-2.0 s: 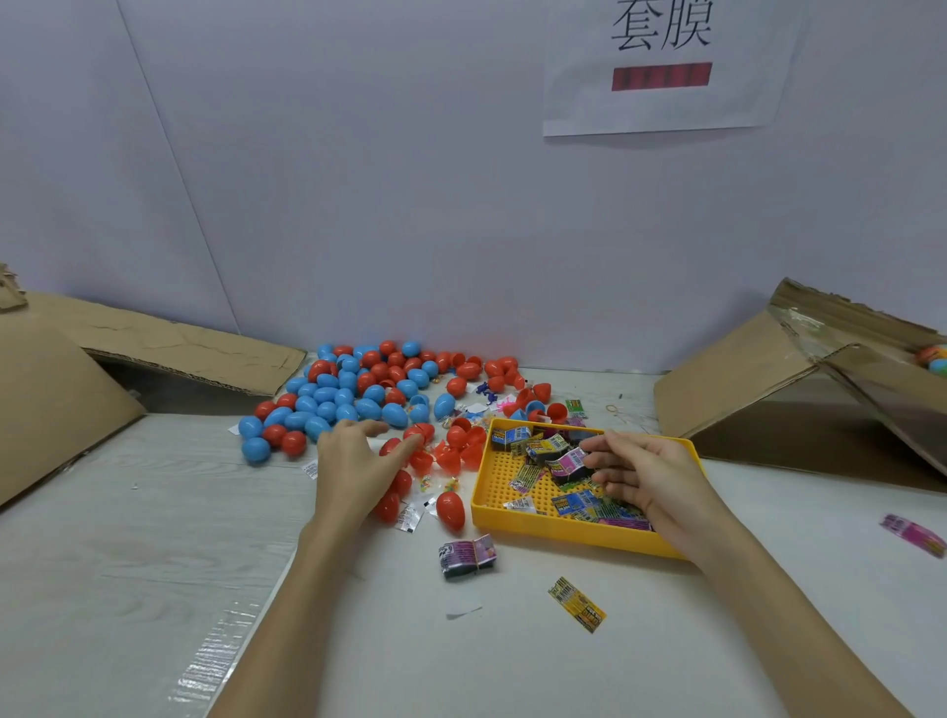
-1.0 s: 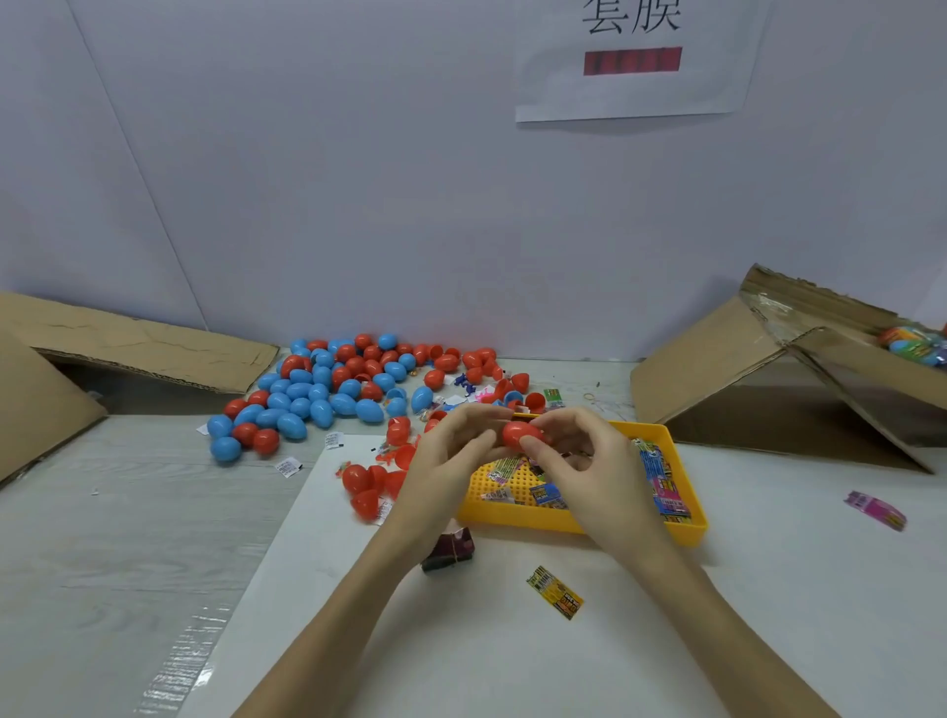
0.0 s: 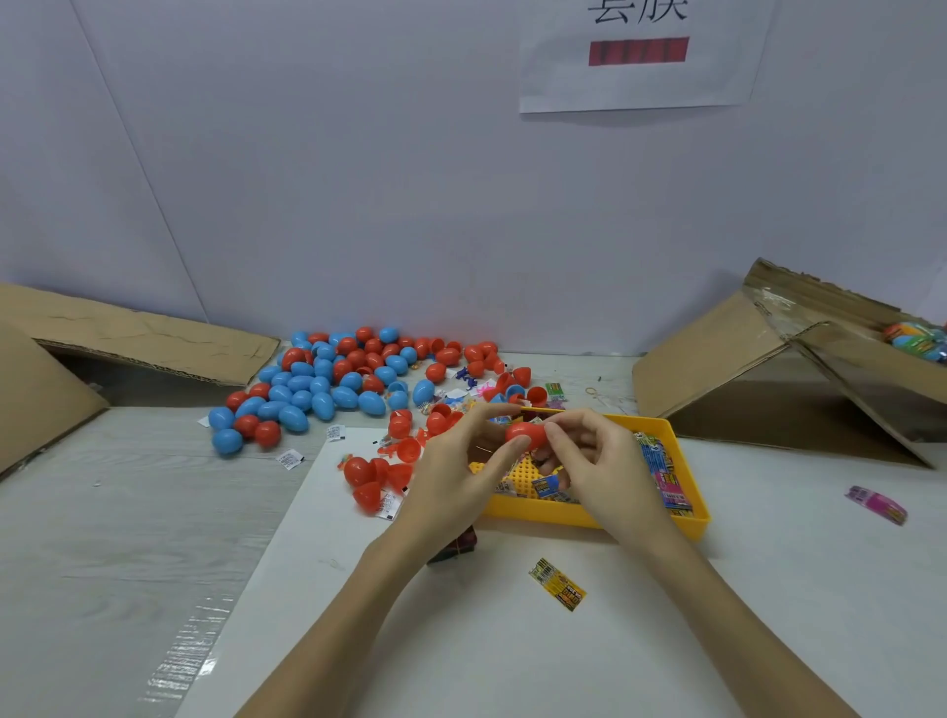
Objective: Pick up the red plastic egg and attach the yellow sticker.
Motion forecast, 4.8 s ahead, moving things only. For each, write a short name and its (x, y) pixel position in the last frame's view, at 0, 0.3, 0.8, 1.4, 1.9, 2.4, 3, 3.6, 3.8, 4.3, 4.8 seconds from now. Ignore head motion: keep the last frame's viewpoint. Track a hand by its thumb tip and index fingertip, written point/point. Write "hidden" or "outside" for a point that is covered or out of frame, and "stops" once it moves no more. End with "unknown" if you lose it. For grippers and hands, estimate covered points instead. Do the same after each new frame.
red plastic egg: (525, 435) (516, 430) (480, 419) (478, 423) (485, 425) (532, 453) (514, 454) (524, 444) (521, 441) (519, 437) (517, 428)
yellow sticker sleeve: hidden hidden hidden hidden hidden hidden hidden (552, 440) (555, 445) (537, 442) (535, 422)
purple sticker sleeve: hidden hidden hidden hidden (535, 447) (552, 452) hidden hidden hidden hidden (499, 482)
left hand: (524, 439)/(523, 410) (524, 441)/(517, 412) (487, 417)/(481, 400) (490, 422)/(482, 405) (494, 422)/(488, 409) (541, 458)/(537, 435) (528, 458)/(520, 437) (527, 447)/(525, 420) (521, 440)/(522, 420) (522, 432)/(524, 416) (523, 434)/(529, 414)
right hand: (549, 427)/(542, 423) (552, 426)/(542, 423) (543, 450)/(533, 445) (509, 464)/(491, 466) (544, 444)/(543, 414) (553, 439)/(545, 431) (561, 428)/(561, 426) (554, 422)/(549, 442) (562, 416)/(552, 443) (544, 425)/(532, 429) (546, 425)/(544, 405)

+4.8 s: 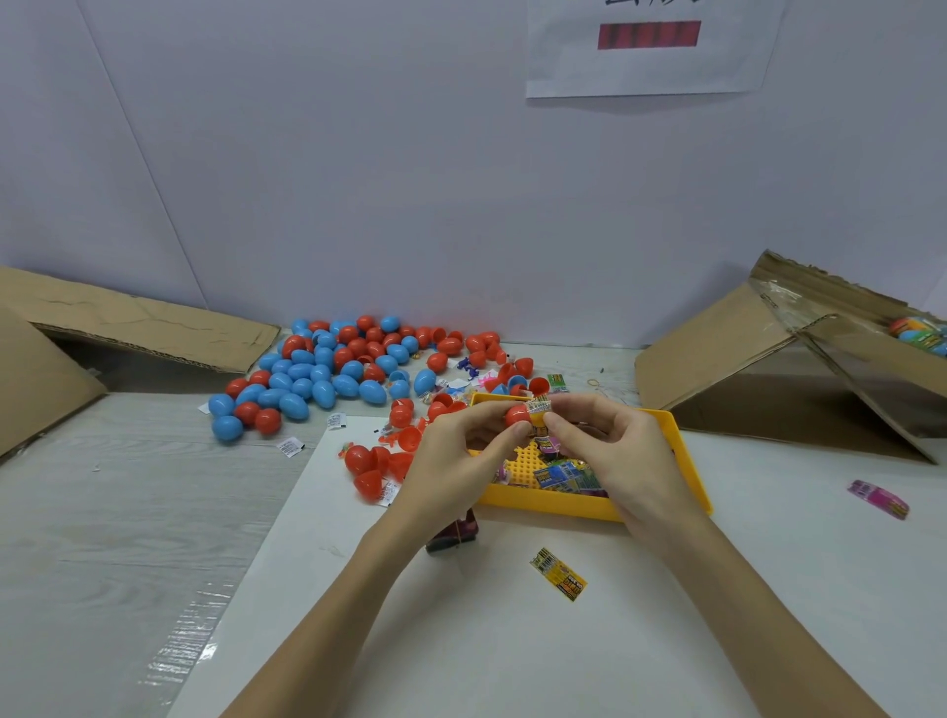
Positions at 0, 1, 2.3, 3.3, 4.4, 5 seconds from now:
left hand: (526, 424)/(533, 404) (526, 421)/(515, 399) (518, 414)/(534, 380) (526, 424)/(521, 391) (540, 437)/(526, 379) (546, 440)/(532, 397)
right hand: (550, 416)/(548, 395) (540, 419)/(542, 394) (538, 407)/(520, 403) (553, 408)/(540, 389) (542, 419)/(536, 398) (553, 416)/(545, 397)

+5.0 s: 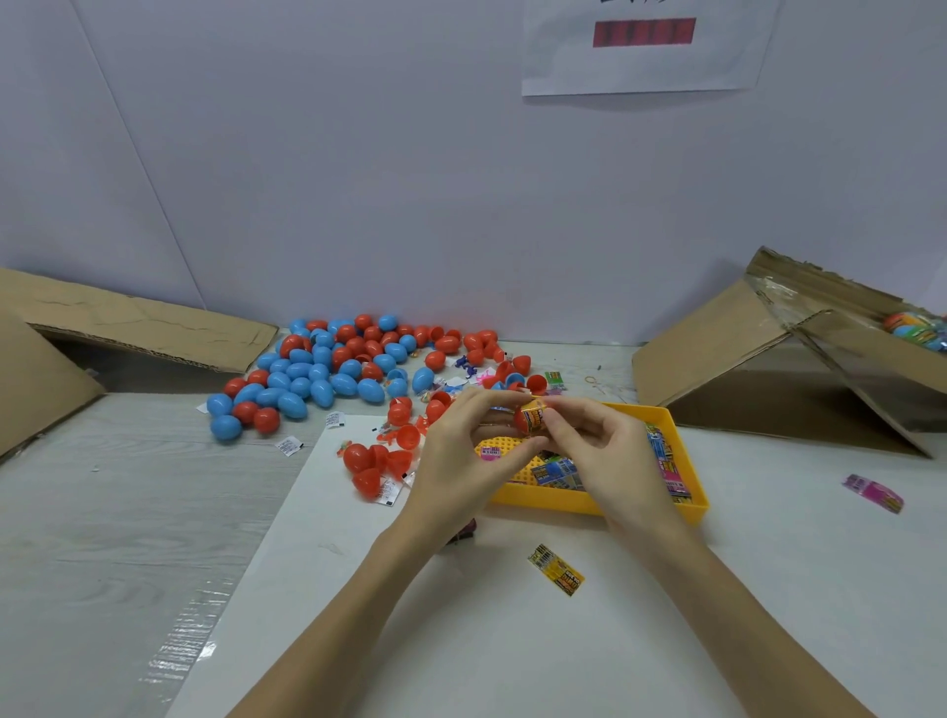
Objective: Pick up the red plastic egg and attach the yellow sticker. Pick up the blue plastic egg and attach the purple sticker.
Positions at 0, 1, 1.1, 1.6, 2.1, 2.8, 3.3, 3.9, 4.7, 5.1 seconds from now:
red plastic egg: (531, 419) (796, 272) hidden hidden hidden hidden hidden hidden hidden hidden
blue plastic egg: (371, 391) (371, 391) (371, 391) (371, 391) (444, 400) (543, 412) (550, 408) (554, 414) (469, 390) (474, 393)
left hand: (542, 436)/(529, 394) (520, 449)/(515, 421) (522, 449)/(515, 422) (414, 392)/(409, 383) (380, 386)/(376, 375) (543, 434)/(534, 391) (539, 426)/(537, 395) (541, 430)/(543, 400) (472, 398)/(463, 373) (478, 401)/(469, 374)
right hand: (550, 413)/(542, 394) (763, 268)/(735, 273) (707, 303)/(679, 305) (589, 387)/(561, 398) (584, 394)/(560, 402) (545, 426)/(537, 405) (559, 408)/(547, 400) (560, 412)/(549, 400) (500, 461)/(483, 465) (502, 457)/(493, 469)

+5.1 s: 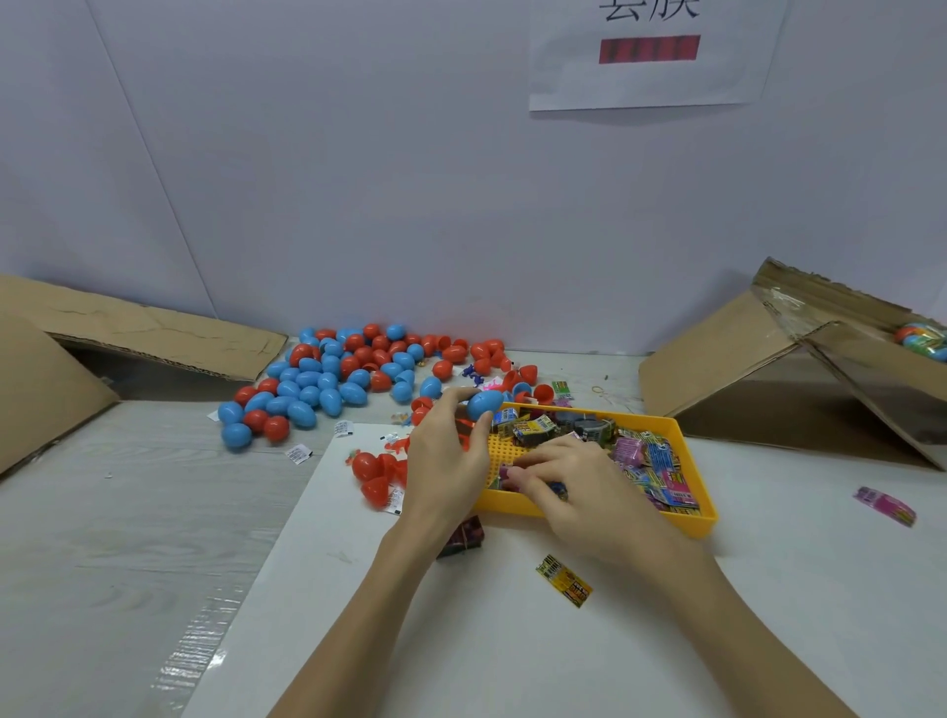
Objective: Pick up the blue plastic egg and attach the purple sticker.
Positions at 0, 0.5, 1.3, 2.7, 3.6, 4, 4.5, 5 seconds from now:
blue plastic egg: (485, 404) (495, 407) (549, 418) (543, 408) (538, 419) (546, 429) stops
purple sticker sleeve: (507, 474) (545, 441) (557, 439) (555, 433) (567, 436) (562, 442) (566, 448) (568, 420)
left hand: (487, 410)/(478, 384) (497, 416)/(489, 390) (542, 423)/(545, 408) (532, 407)/(539, 399) (528, 421)/(535, 394) (528, 427)/(550, 402) (550, 437)/(557, 403) (553, 438)/(546, 398)
right hand: (511, 467)/(501, 478) (546, 448)/(547, 434) (564, 421)/(555, 426) (560, 434)/(553, 410) (554, 435)/(538, 446) (554, 437)/(534, 463) (555, 447)/(535, 465) (562, 432)/(556, 418)

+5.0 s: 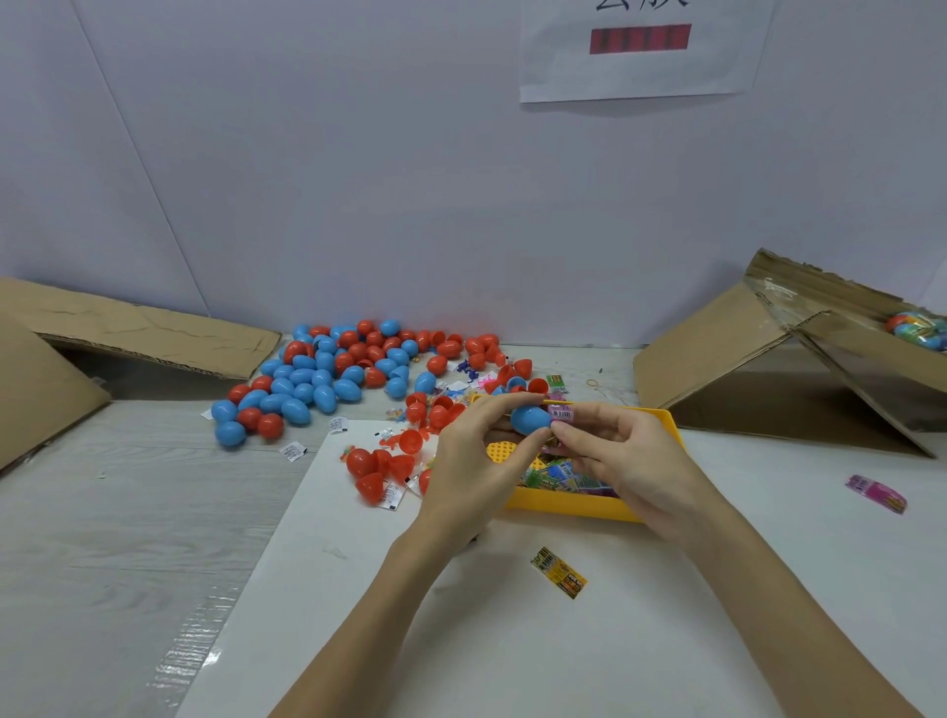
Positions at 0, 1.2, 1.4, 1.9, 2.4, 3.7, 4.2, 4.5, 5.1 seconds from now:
blue plastic egg: (531, 420) (526, 410) (526, 410) (534, 405) (536, 397) (543, 415) (540, 407) (546, 426) (562, 429)
purple sticker sleeve: (561, 413) (544, 401) (545, 402) (553, 405) (544, 414) (548, 415) (549, 406) (555, 426) (565, 428)
left hand: (546, 431)/(538, 392) (534, 413)/(525, 393) (535, 416)/(528, 396) (538, 424)/(528, 367) (530, 414)/(524, 360) (527, 407)/(530, 396) (539, 422)/(535, 382) (534, 441)/(538, 401) (543, 444)/(551, 407)
right hand: (555, 425)/(549, 411) (552, 410)/(551, 387) (553, 411)/(548, 388) (557, 409)/(545, 396) (549, 400)/(528, 399) (536, 429)/(534, 394) (552, 408)/(548, 394) (525, 427)/(536, 412) (539, 424)/(545, 416)

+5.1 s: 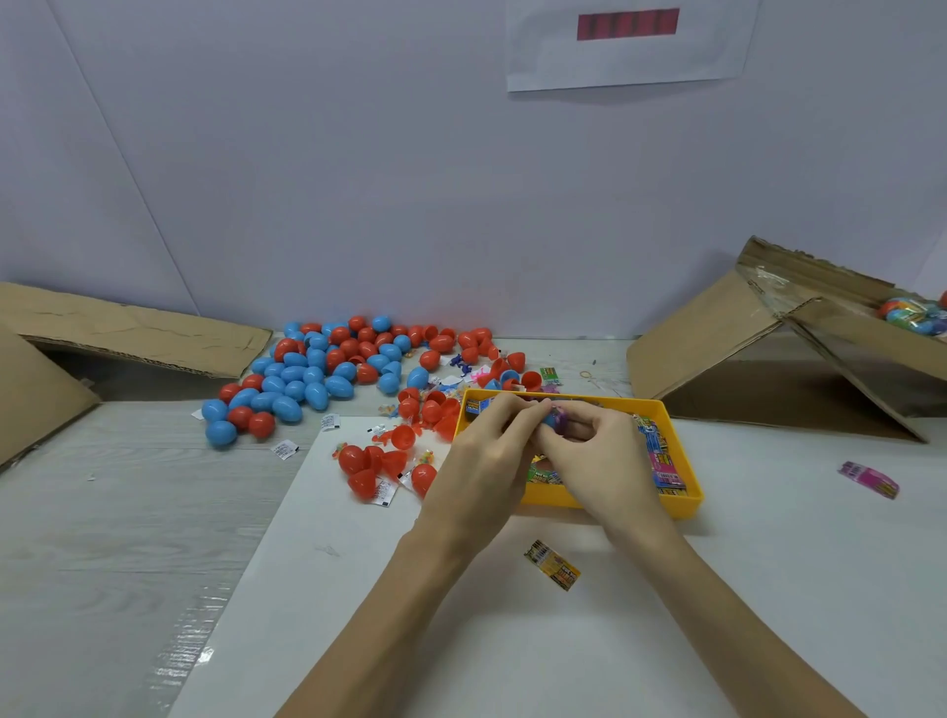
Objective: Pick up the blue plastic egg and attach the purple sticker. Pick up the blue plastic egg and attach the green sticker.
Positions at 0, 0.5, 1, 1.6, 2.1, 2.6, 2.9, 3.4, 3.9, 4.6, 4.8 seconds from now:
blue plastic egg: (553, 422) (553, 418) (547, 427) (544, 427) (529, 423) (536, 417) (536, 415) (584, 371) hidden hidden hidden
purple sticker sleeve: (556, 420) (556, 416) (548, 427) (545, 425) (537, 419) (538, 410) (537, 409) (584, 368) hidden hidden hidden
left hand: (535, 437)/(542, 400) (540, 444)/(544, 401) (533, 454)/(545, 410) (533, 456)/(544, 413) (532, 443)/(535, 386) (528, 437)/(527, 392) (528, 439)/(525, 400) (520, 438)/(516, 402) (519, 438)/(515, 418) (345, 386)/(343, 371) (358, 384)/(350, 381)
right hand: (530, 417)/(536, 408) (533, 422)/(535, 396) (526, 434)/(529, 403) (521, 437)/(527, 404) (523, 424)/(526, 405) (522, 429)/(531, 388) (521, 426)/(537, 389) (582, 374)/(578, 359) (607, 383)/(588, 375) (578, 399)/(557, 393) (577, 401)/(556, 395)

